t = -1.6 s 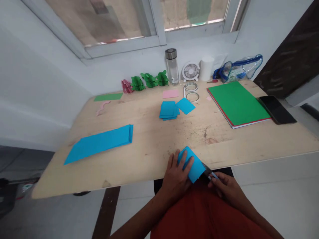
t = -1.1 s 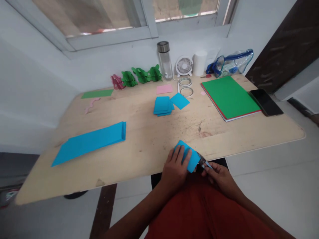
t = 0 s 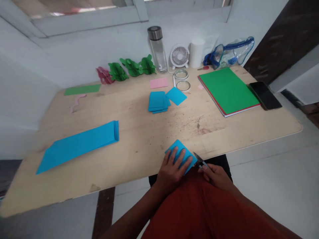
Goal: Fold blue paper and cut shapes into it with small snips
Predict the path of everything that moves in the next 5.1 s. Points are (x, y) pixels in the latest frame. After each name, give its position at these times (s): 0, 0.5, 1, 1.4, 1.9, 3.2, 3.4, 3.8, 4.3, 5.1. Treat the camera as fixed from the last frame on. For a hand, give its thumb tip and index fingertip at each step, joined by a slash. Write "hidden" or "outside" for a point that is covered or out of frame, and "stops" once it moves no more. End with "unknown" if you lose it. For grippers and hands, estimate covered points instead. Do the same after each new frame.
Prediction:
folded blue paper: (181, 156) (182, 157) (183, 163) (183, 160) (181, 153) stops
small blue-handled snips: (203, 163) (202, 164) (205, 160) (210, 158) (205, 161) (202, 164) (203, 164) (203, 164) (208, 168) (205, 167)
left hand: (186, 169)/(192, 159) (185, 170)/(192, 162) (184, 176)/(193, 170) (189, 176)/(190, 161) (183, 157)/(184, 158) (174, 149)/(175, 151) (172, 149)/(170, 143) (178, 159)/(183, 158) (186, 170)/(185, 158) (178, 160)/(180, 161)
right hand: (202, 165)/(199, 175) (199, 166)/(199, 177) (204, 161)/(202, 172) (211, 160)/(207, 169) (206, 164)/(202, 174) (201, 165)/(200, 176) (201, 167)/(199, 175) (201, 164)/(201, 177) (207, 171)/(206, 182) (205, 169)/(203, 180)

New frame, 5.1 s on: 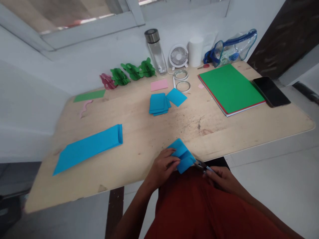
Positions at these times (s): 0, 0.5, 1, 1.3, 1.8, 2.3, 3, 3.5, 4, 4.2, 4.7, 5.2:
small blue-handled snips: (205, 168) (204, 164) (204, 164) (203, 160) (202, 161) (200, 158) (198, 157) (200, 160) (203, 158) (204, 163) (204, 162) (202, 160)
left hand: (178, 162)/(180, 163) (174, 157)/(171, 162) (177, 160)/(168, 166) (175, 158)/(166, 166) (173, 156)/(166, 165) (172, 155)/(165, 165) (173, 159)/(167, 167) (175, 160)/(168, 168) stops
right hand: (205, 170)/(204, 181) (203, 166)/(201, 177) (204, 168)/(201, 175) (203, 164)/(201, 173) (201, 163)/(200, 173) (200, 161)/(200, 172) (196, 158)/(197, 170) (198, 161)/(198, 173) (202, 160)/(201, 171) (203, 164)/(203, 175) (202, 164)/(203, 175) (201, 162)/(200, 173)

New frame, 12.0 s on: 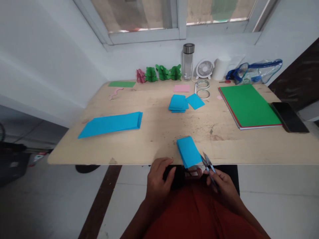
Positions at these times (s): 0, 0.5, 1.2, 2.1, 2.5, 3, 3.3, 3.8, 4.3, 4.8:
folded blue paper: (189, 151) (190, 152) (190, 152) (190, 156) (191, 156) (192, 158) (191, 158) (192, 158) stops
left hand: (172, 169)/(173, 164) (179, 155)/(188, 150) (186, 156)/(189, 152) (189, 160)/(193, 158) (191, 158)/(192, 158) (188, 169)/(193, 159) (191, 172)/(196, 154) (193, 171)/(198, 156) (193, 173)/(199, 159) (193, 176)/(200, 158)
right hand: (210, 170)/(204, 176) (210, 170)/(204, 177) (211, 169)/(208, 180) (207, 170)/(204, 181) (205, 168)/(204, 180) (205, 167)/(205, 182) (204, 166)/(204, 181) (204, 164)/(203, 180) stops

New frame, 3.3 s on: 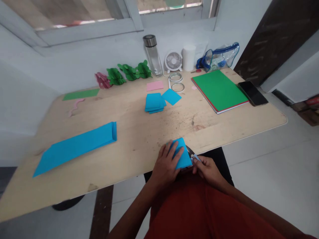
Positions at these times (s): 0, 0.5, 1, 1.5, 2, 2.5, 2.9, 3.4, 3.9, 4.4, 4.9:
folded blue paper: (179, 153) (180, 154) (181, 155) (181, 156) (181, 157) (181, 157) (181, 156) (183, 156) (185, 162) (186, 160) (187, 158)
small blue-handled snips: (195, 157) (195, 156) (196, 156) (195, 155) (196, 159) (195, 155) (195, 154) (197, 153) (198, 157) (197, 153) (199, 153)
left hand: (182, 167)/(183, 149) (184, 166)/(185, 150) (184, 168)/(187, 152) (185, 170)/(188, 151) (188, 172)/(188, 150) (188, 172)/(188, 150) (187, 169)/(188, 151) (186, 169)/(189, 151) (186, 176)/(189, 153) (189, 173)/(192, 152) (190, 172)/(195, 152)
right hand: (192, 158)/(195, 172) (192, 156)/(195, 171) (193, 155)/(195, 171) (193, 155)/(195, 170) (193, 162)/(194, 171) (193, 157)/(195, 172) (194, 156)/(196, 169) (195, 154)/(196, 165) (195, 158)/(198, 170) (195, 156)/(199, 167) (197, 155)/(200, 166)

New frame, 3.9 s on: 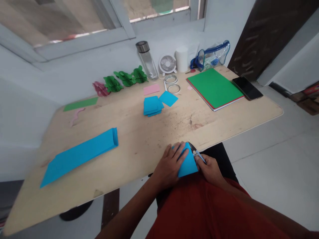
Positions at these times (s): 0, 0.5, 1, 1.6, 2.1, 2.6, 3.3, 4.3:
folded blue paper: (185, 160) (187, 158) (188, 157) (187, 156) (188, 155) (189, 155) (162, 142) (150, 110)
small blue-handled snips: (197, 154) (197, 151) (199, 150) (204, 147) (207, 150) (202, 149) (193, 120) (196, 122)
left hand: (188, 173)/(189, 152) (190, 171)/(192, 150) (192, 169)/(195, 150) (191, 170)/(194, 149) (184, 155)/(189, 145) (194, 175)/(192, 148) (163, 144)/(160, 133) (141, 110)/(147, 108)
right hand: (195, 155)/(199, 167) (195, 153)/(200, 164) (196, 152)/(200, 163) (202, 148)/(202, 161) (207, 154)/(205, 163) (202, 153)/(198, 158) (197, 122)/(194, 118) (158, 105)/(161, 105)

